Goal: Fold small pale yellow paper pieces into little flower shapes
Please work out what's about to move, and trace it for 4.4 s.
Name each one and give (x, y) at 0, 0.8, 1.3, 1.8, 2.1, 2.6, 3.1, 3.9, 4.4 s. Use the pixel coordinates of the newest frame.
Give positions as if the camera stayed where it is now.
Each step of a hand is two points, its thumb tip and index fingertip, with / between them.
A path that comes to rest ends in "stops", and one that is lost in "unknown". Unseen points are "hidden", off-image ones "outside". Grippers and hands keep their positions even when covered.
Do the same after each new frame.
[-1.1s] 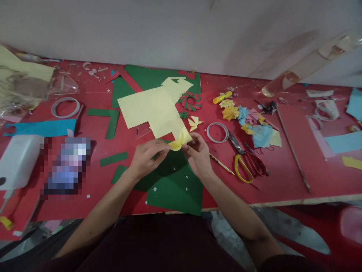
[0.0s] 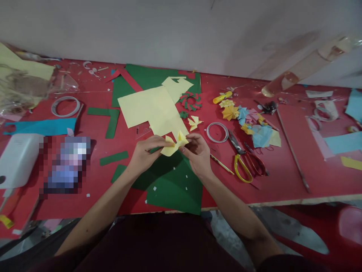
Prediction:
left hand: (162, 146)/(175, 146) (169, 148)/(173, 143) (168, 147)/(173, 144) (170, 148)/(172, 145) (169, 147)/(172, 145) (168, 146)/(173, 141) (171, 150)/(176, 147) (167, 145)/(173, 143) (168, 145)/(169, 138)
right hand: (179, 148)/(187, 137) (178, 149)/(185, 137) (176, 150)/(183, 139) (174, 152)/(180, 141) (175, 151)/(181, 140) (181, 144)/(184, 142) (179, 146)/(183, 144) (177, 146)/(179, 145) (177, 148)/(178, 146)

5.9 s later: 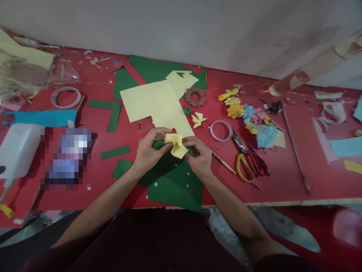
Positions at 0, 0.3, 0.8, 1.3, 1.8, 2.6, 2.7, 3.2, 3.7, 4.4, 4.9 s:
small pale yellow folded paper: (176, 144) (178, 144) (179, 145) (181, 145) (180, 140) (180, 134) (180, 133) (180, 135) (178, 138) stops
left hand: (173, 143)/(170, 132) (174, 144)/(172, 133) (174, 146)/(173, 135) (176, 147)/(174, 141) (176, 145)/(173, 136) (173, 139)/(172, 128) (173, 138)/(171, 128) (172, 139)/(171, 133) (171, 140)/(174, 138) (172, 141)/(171, 137) (173, 140)/(173, 139)
right hand: (181, 149)/(180, 147) (182, 149)/(181, 146) (182, 149)/(185, 145) (182, 148)/(189, 146) (181, 145)/(188, 142) (181, 141)/(186, 134) (183, 139)/(187, 134) (182, 141)/(188, 136) (178, 144)/(185, 138) (179, 146)/(179, 142) (180, 146)/(179, 143)

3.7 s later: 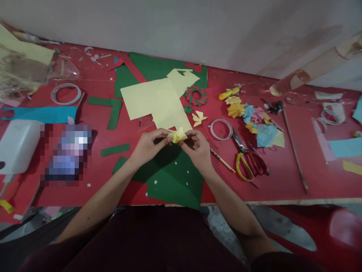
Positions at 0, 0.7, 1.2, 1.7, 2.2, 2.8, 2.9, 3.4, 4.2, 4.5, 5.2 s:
left hand: (172, 138)/(174, 136) (172, 139)/(171, 135) (173, 138)/(173, 137) (171, 139)/(174, 136) (176, 140)/(177, 138) (173, 140)/(174, 139) (175, 141)/(177, 139) (175, 142)/(177, 141) (174, 143)/(173, 143) (173, 143)/(175, 144) (176, 141)/(178, 139)
right hand: (179, 142)/(185, 136) (179, 144)/(179, 140) (180, 144)/(179, 141) (180, 142)/(178, 141) (180, 141)/(181, 141) (181, 140)/(182, 141) (182, 141)/(184, 140) (181, 142)/(184, 136) (180, 143)/(181, 139) (179, 144)/(177, 143) (180, 141)/(179, 142)

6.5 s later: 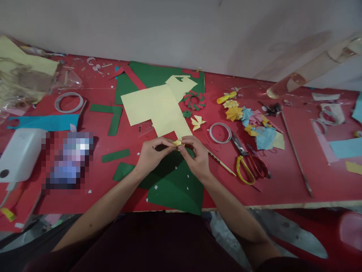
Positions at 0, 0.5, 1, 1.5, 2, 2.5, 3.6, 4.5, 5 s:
left hand: (177, 147)/(174, 147) (176, 149)/(178, 148) (172, 148)/(177, 149) (175, 143)/(172, 138) (175, 144)/(174, 141) (175, 145)/(174, 144) (174, 145)/(175, 144) (175, 145)/(176, 144) (175, 145)/(173, 141)

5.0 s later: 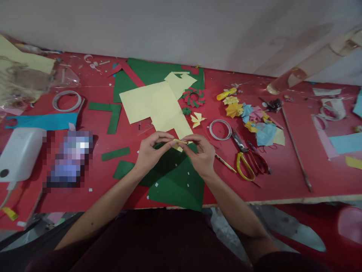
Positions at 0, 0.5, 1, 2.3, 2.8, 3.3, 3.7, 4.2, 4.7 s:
small pale yellow folded paper: (178, 144) (178, 145) (181, 143) (183, 140) (184, 140) (180, 142) (179, 139) (178, 138) (180, 142)
left hand: (175, 142)/(173, 139) (174, 143)/(176, 143) (177, 144)/(176, 143) (177, 143)/(175, 142) (177, 143)/(175, 141) (179, 147)/(179, 143) (175, 142)/(176, 141) (175, 141)/(175, 141) (176, 143)/(176, 147)
right hand: (181, 144)/(184, 140) (181, 144)/(185, 138) (185, 140)/(188, 138) (189, 137)/(194, 138) (189, 137)/(193, 138) (185, 141)/(189, 140) (188, 139)/(191, 135) stops

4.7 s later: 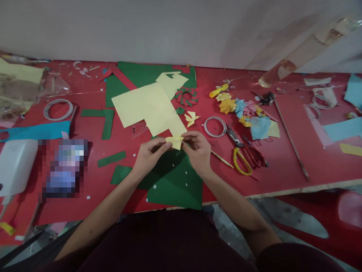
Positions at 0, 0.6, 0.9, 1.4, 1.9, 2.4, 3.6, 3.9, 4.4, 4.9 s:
left hand: (170, 144)/(171, 147) (171, 147)/(171, 144) (170, 145)/(170, 143) (169, 145)/(171, 139) (169, 144)/(167, 142) (171, 144)/(170, 145) (171, 144)/(173, 142) (168, 143)/(171, 140) (170, 145)/(170, 144) (169, 144)/(172, 144)
right hand: (180, 141)/(183, 136) (178, 144)/(174, 145) (174, 146)/(171, 144) (174, 146)/(169, 145) (173, 146)/(175, 139) (174, 143)/(175, 143) (176, 140)/(179, 137) (174, 143)/(177, 137) (175, 145)/(177, 138) (176, 146)/(178, 140)

